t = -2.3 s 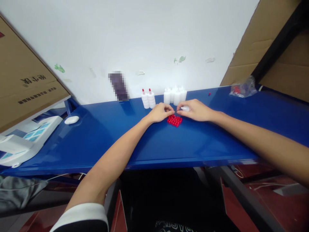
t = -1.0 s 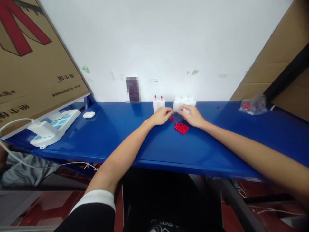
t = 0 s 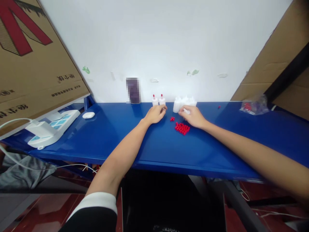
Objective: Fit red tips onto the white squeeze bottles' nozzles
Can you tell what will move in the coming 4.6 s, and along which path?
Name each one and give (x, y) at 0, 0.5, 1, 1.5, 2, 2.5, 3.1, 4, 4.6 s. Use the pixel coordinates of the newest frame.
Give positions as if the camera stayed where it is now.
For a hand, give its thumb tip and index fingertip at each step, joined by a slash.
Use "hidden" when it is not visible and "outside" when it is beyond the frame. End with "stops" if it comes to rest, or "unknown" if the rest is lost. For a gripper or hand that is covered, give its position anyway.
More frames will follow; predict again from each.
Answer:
left hand: (165, 110)/(167, 111) (165, 112)/(168, 110) (153, 99)/(149, 96) (166, 106)/(154, 95) (161, 103)/(151, 95) (173, 113)/(170, 115) (178, 118)/(169, 119) (176, 118)/(168, 123) (181, 111)/(178, 117)
right hand: (178, 113)/(180, 115) (178, 113)/(180, 115) (179, 112)/(180, 115) (178, 112)/(180, 114) (178, 112)/(180, 114) (178, 112)/(180, 114) (178, 112)/(180, 114) (178, 112)/(179, 114) (183, 105)/(181, 118)

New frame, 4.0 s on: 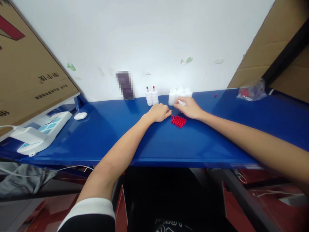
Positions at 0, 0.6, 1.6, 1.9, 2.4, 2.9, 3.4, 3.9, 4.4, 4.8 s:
white squeeze bottle: (182, 103) (181, 107) (182, 108) (182, 107) (182, 107) (182, 106) (182, 107) (181, 110) (181, 105) (184, 106)
left hand: (172, 111)/(165, 117) (176, 103)/(173, 111) (179, 107)/(172, 114) (181, 105)/(176, 111) (181, 105)/(177, 111) (170, 103)/(164, 110) (172, 99)/(166, 107) (176, 107)/(173, 110) (179, 108)/(173, 112) (182, 105)/(175, 113)
right hand: (173, 105)/(175, 107) (177, 97)/(177, 111) (176, 102)/(180, 110) (177, 96)/(179, 107) (180, 90)/(176, 106) (178, 93)/(175, 105) (177, 95)/(174, 105) (174, 103)/(174, 108) (178, 105)/(177, 104) (179, 97)/(179, 98)

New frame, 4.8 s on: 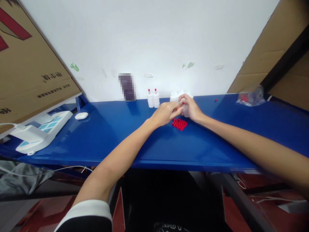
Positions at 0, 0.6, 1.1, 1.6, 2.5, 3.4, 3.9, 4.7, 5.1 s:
white squeeze bottle: (185, 110) (182, 111) (165, 110) (165, 109) hidden hidden hidden hidden (165, 109)
white nozzle cap: hidden hidden (181, 112) (181, 109) (181, 106) (182, 108) (180, 109) (181, 103) (182, 103)
left hand: (183, 108)/(176, 115) (182, 106)/(179, 110) (169, 100)/(162, 107) (170, 102)/(163, 109) (180, 107)/(170, 114) (177, 96)/(171, 113) (182, 99)/(174, 111) (178, 96)/(182, 103) (167, 92)/(170, 96)
right hand: (180, 100)/(180, 101) (179, 97)/(174, 99) (177, 107)/(174, 112) (174, 112)/(175, 112) (179, 106)/(183, 112) (176, 112)/(176, 109) (173, 113)/(172, 103) (177, 107)/(177, 98) (177, 107)/(176, 104)

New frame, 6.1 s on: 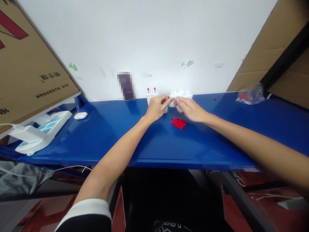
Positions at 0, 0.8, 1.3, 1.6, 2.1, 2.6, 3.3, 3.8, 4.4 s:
white nozzle cap: (178, 104) (178, 102) (175, 103) (172, 103) (166, 100) hidden hidden (165, 102) (163, 96)
small red tip: hidden (172, 104) (167, 101) (165, 100) (161, 98) (166, 100) (165, 97) (165, 98) (163, 94)
left hand: (175, 97)/(166, 106) (176, 104)/(176, 104) (175, 107)/(179, 102) (176, 104)/(178, 102) (166, 96)/(165, 97) (178, 97)/(173, 101) (177, 106)/(178, 108) (168, 103)/(163, 111) (172, 114)/(169, 117)
right hand: (176, 101)/(176, 108) (174, 106)/(174, 104) (174, 102)/(173, 106) (174, 100)/(172, 104) (178, 97)/(175, 105) (176, 100)/(174, 100) (174, 108)/(173, 110) (177, 92)/(176, 93) (164, 90)/(163, 93)

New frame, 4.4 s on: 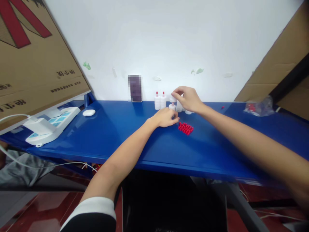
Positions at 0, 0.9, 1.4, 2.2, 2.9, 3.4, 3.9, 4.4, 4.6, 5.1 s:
small red tip: (172, 99) (169, 94) (170, 93) stops
left hand: (179, 119)/(175, 121) (171, 113)/(172, 109) (169, 110)/(171, 103) (177, 116)/(183, 120) (176, 113)/(171, 119) (182, 118)/(175, 125) (179, 120)/(175, 124) (181, 121)/(174, 121) stops
right hand: (173, 94)/(172, 97) (194, 107)/(192, 101) (192, 109)/(191, 104) (188, 108)/(186, 107) (187, 108)/(185, 110) (187, 108)/(184, 110) stops

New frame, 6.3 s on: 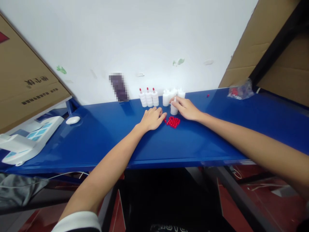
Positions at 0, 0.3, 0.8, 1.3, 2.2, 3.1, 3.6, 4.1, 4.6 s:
white squeeze bottle: (174, 108) (174, 107) (174, 108) (174, 108) (174, 108) (174, 108) (174, 108) (165, 107) (166, 110)
left hand: (166, 113)/(161, 117) (166, 113)/(161, 117) (164, 112)/(160, 117) (167, 117)/(157, 123) (165, 116)/(159, 123) (168, 117)/(160, 119) (169, 116)/(162, 119) (159, 109)/(156, 116) (162, 108)/(160, 114)
right hand: (171, 102)/(169, 105) (171, 102)/(169, 105) (172, 102)/(169, 105) (172, 102)/(169, 105) (172, 102)/(169, 105) (171, 102)/(169, 106) (171, 103)/(168, 106) (161, 110)/(158, 111) (161, 111)/(159, 113)

